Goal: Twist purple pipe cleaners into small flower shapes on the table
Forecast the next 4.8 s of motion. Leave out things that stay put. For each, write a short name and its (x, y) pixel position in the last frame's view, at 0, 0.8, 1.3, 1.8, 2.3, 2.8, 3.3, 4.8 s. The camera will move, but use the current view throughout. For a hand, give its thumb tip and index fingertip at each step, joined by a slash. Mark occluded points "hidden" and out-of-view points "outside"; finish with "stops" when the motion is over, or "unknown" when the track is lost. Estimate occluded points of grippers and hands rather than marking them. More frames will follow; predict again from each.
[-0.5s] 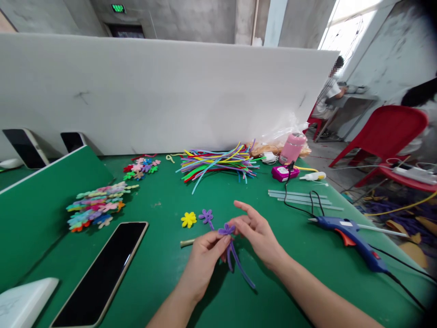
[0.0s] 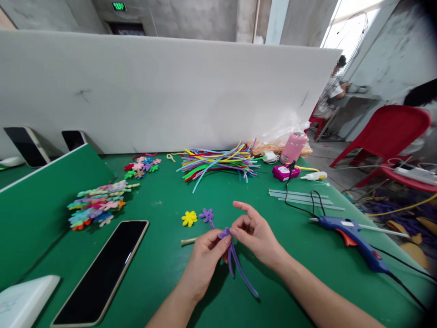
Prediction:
purple pipe cleaner flower with long ends: (229, 239) (230, 241) (224, 229) (222, 245) (226, 243) (232, 239) stops
left hand: (232, 235)/(231, 247) (238, 239)/(234, 246) (219, 226)/(221, 234) (224, 231)/(216, 245) (227, 232)/(224, 242) (228, 233)/(227, 250) (228, 243)/(229, 260) (229, 241)/(230, 258)
right hand: (231, 231)/(233, 206) (231, 230)/(231, 207) (228, 238)/(227, 211) (229, 245)/(222, 218) (226, 246)/(217, 225) (230, 243)/(225, 218) stops

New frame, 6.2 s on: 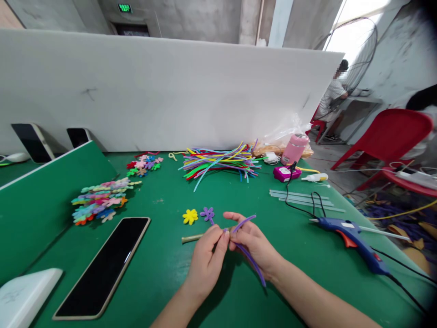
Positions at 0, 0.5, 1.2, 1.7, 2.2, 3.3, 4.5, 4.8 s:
purple pipe cleaner flower with long ends: (234, 235) (223, 231) (229, 232) (228, 231) (226, 226) (219, 228) (230, 233) (225, 231)
left hand: (229, 234)/(231, 253) (221, 226)/(218, 240) (224, 230)/(223, 242) (226, 229)/(222, 245) (221, 226)/(223, 234) (216, 220)/(212, 233) (225, 232)/(228, 240) (223, 225)/(222, 234)
right hand: (230, 236)/(226, 216) (229, 224)/(227, 226) (229, 237)/(222, 217) (229, 228)/(226, 217) (235, 217)/(235, 215) (235, 225)/(230, 219) (226, 228)/(224, 217) (227, 225)/(227, 215)

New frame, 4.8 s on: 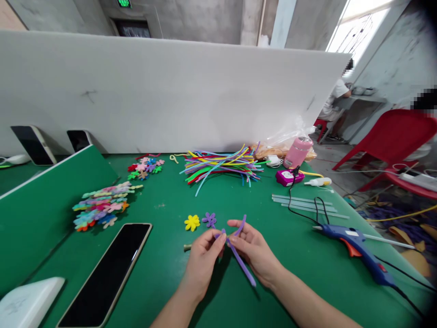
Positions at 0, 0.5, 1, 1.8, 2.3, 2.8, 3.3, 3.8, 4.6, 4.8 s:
left hand: (227, 235)/(226, 243) (226, 235)/(229, 236) (239, 243)/(237, 257) (239, 245)/(242, 254) (231, 238)/(234, 239) (235, 242)/(232, 246) (231, 238)/(235, 248) (233, 240)/(231, 246) (236, 245)/(233, 253) (232, 240)/(231, 250)
right hand: (231, 236)/(230, 223) (233, 232)/(239, 232) (232, 243)/(231, 227) (237, 232)/(233, 224) (229, 242)/(229, 227) (235, 248)/(232, 225) (232, 249)/(229, 226) (231, 252)/(228, 228) (234, 242)/(233, 223) (235, 238)/(234, 237)

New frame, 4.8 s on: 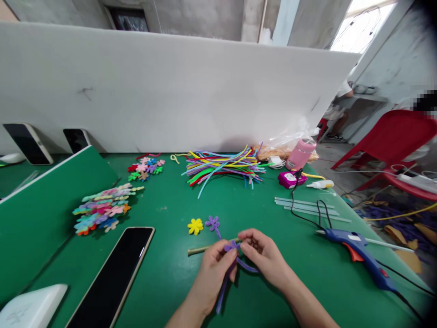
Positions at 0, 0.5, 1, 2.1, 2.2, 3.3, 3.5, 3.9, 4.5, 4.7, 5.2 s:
left hand: (239, 247)/(238, 257) (239, 245)/(237, 255) (237, 244)/(235, 254) (234, 242)/(231, 250) (235, 243)/(232, 249) (236, 242)/(235, 248) stops
right hand: (241, 245)/(240, 243) (236, 259)/(241, 265) (236, 255)/(243, 263) (233, 254)/(237, 255) (233, 254)/(238, 257) (235, 250)/(238, 249) (236, 252)/(235, 247) (237, 254)/(234, 251) (239, 251)/(236, 250) (239, 252)/(236, 250) (236, 250)/(241, 259)

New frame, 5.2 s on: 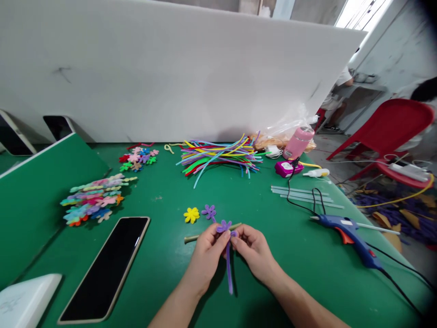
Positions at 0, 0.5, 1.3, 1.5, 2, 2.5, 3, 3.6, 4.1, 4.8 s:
purple pipe cleaner flower with long ends: (227, 234) (226, 233) (232, 230) (234, 228) (234, 229) (224, 235) (226, 236) stops
left hand: (233, 231)/(230, 237) (232, 231)/(229, 235) (231, 231)/(225, 242) (225, 228)/(222, 239) (217, 227)/(223, 228) (230, 231)/(228, 237) (231, 231)/(228, 236) (232, 233)/(228, 240) (233, 232)/(232, 238) (233, 234)/(235, 241)
right hand: (232, 236)/(236, 245) (233, 234)/(234, 240) (238, 229)/(237, 230) (239, 227)/(240, 234) (239, 227)/(240, 234) (231, 240)/(229, 235) (234, 240)/(229, 236) (234, 240)/(231, 239) (235, 239)/(231, 232) (235, 241)/(232, 244)

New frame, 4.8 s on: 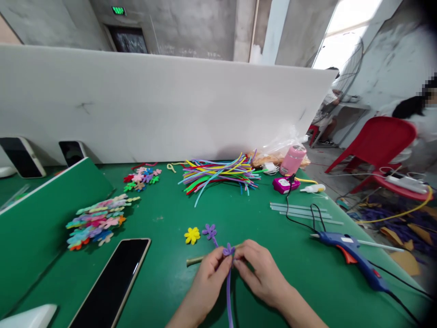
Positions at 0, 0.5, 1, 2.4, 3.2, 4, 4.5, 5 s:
purple pipe cleaner flower with long ends: (229, 255) (240, 262) (228, 259) (233, 261) (235, 260) (236, 257) (232, 251) (240, 253)
left hand: (234, 255)/(237, 262) (241, 270)/(246, 279) (236, 253)/(237, 259) (240, 261)/(245, 263) (241, 260)/(242, 268) (236, 253)/(237, 270) (232, 252)/(232, 261) (235, 266)/(241, 266)
right hand: (237, 262)/(234, 266) (243, 271)/(249, 271) (238, 266)/(231, 263) (237, 255)/(243, 270) (239, 255)/(234, 256) (238, 253)/(239, 257) (237, 257)/(236, 247) (238, 254)/(238, 261)

